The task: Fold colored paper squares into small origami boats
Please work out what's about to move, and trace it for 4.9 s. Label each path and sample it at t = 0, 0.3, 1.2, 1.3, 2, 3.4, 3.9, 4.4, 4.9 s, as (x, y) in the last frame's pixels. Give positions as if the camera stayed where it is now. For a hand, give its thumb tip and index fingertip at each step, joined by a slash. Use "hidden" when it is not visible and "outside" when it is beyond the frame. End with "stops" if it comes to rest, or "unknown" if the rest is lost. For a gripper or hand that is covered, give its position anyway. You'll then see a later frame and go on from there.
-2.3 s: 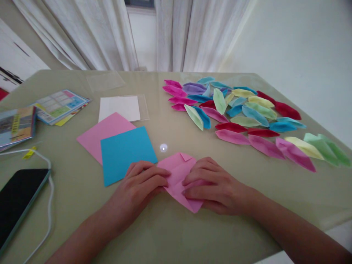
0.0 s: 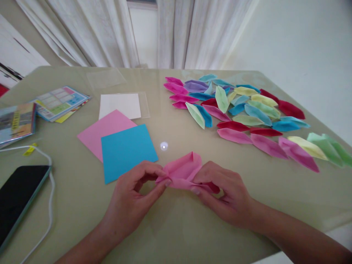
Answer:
pink folded origami paper: (183, 174) (183, 177) (185, 184) (187, 184) (190, 184) (185, 178) (186, 178) (186, 181) (182, 179)
left hand: (167, 180)/(167, 177) (169, 186)/(174, 175) (173, 194)/(180, 177) (173, 193)/(176, 172) (173, 189)/(179, 175) (162, 184)/(167, 187) (163, 188)/(171, 182) (166, 190)/(172, 179) (167, 189)/(164, 172)
right hand: (194, 188)/(193, 188) (191, 196)/(186, 193) (192, 191)/(191, 190) (195, 190)/(193, 187) (197, 177)/(197, 177) (198, 209)/(192, 207) (197, 214)/(187, 209) (192, 208)/(188, 204) (189, 205)/(186, 198)

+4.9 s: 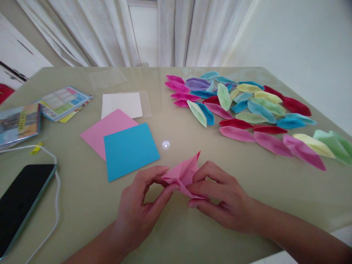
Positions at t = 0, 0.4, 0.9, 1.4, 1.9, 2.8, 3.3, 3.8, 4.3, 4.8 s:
pink folded origami paper: (184, 177) (184, 176) (187, 177) (191, 182) (193, 199) (194, 217) (196, 219) (193, 211) (188, 211) (189, 221)
left hand: (169, 187)/(166, 170) (169, 186)/(179, 184) (177, 192)/(182, 184) (181, 201)/(187, 192) (176, 193)/(182, 191) (186, 201)/(191, 199) (190, 207)/(189, 199) (184, 198)/(189, 198) stops
right hand: (191, 203)/(188, 196) (190, 204)/(190, 201) (190, 206)/(192, 198) (197, 207)/(191, 198) (197, 188)/(195, 184) (193, 193)/(192, 193) (194, 191)/(193, 191) (194, 196)/(195, 192) (195, 194)/(193, 191) (194, 190)/(194, 190)

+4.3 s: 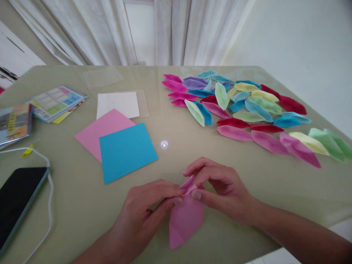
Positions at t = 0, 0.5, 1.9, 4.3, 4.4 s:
pink folded origami paper: (186, 213) (188, 222) (178, 217) hidden (183, 183)
left hand: (180, 198)/(188, 196) (179, 198)/(186, 197) (180, 191)/(180, 196) unknown
right hand: (193, 195)/(191, 192) (192, 191)/(192, 191) (193, 190)/(188, 179) unknown

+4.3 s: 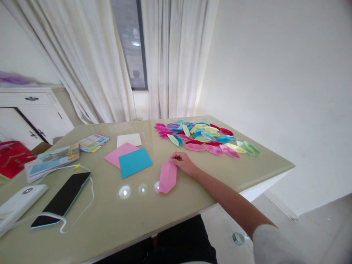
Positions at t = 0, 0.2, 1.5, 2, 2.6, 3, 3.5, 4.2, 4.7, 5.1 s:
pink folded origami paper: hidden (168, 178) (157, 155) (157, 155) (157, 156) (157, 157) (158, 178) (161, 185) (167, 185) (168, 183)

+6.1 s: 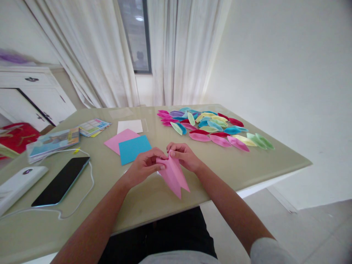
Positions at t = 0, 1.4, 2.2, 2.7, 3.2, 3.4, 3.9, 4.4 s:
pink folded origami paper: (173, 175) (167, 172) (165, 170) (166, 167) (163, 162) (163, 161) (163, 156) (162, 159)
left hand: (166, 167)/(166, 160) (164, 159)/(166, 163) (163, 156)/(165, 151) (164, 157)/(164, 154) (162, 154)/(162, 153) (162, 154)/(161, 153) (159, 154)/(162, 152) (159, 154)/(162, 155)
right hand: (170, 154)/(172, 157) (169, 162)/(170, 160) (166, 160)/(168, 159) (168, 153)/(171, 153) (168, 154)/(174, 152) (168, 154)/(171, 147) (169, 152)/(170, 149) (170, 152)/(170, 153)

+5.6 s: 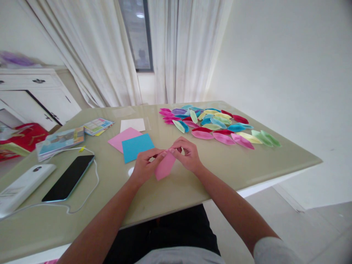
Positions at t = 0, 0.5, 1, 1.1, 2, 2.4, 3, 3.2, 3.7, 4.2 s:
pink folded origami paper: (165, 165) (163, 155) (163, 160) (163, 162) (165, 159) (164, 149) (164, 146) (165, 146) (165, 144) (168, 140)
left hand: (165, 153)/(165, 153) (156, 145)/(158, 143) (157, 146)/(156, 143) (157, 147)/(157, 143) (155, 145)/(155, 141) (156, 145)/(156, 143) (159, 146)/(160, 144) (159, 146)/(160, 144) (157, 144)/(157, 142) (156, 145)/(156, 140)
right hand: (170, 150)/(170, 151) (168, 149)/(168, 152) (165, 152)/(166, 153) (164, 154)/(165, 154) (164, 154)/(165, 153) (170, 142)/(170, 141) (173, 139)/(175, 147) (177, 136)/(176, 146) (177, 135)/(175, 144) (176, 135)/(177, 134)

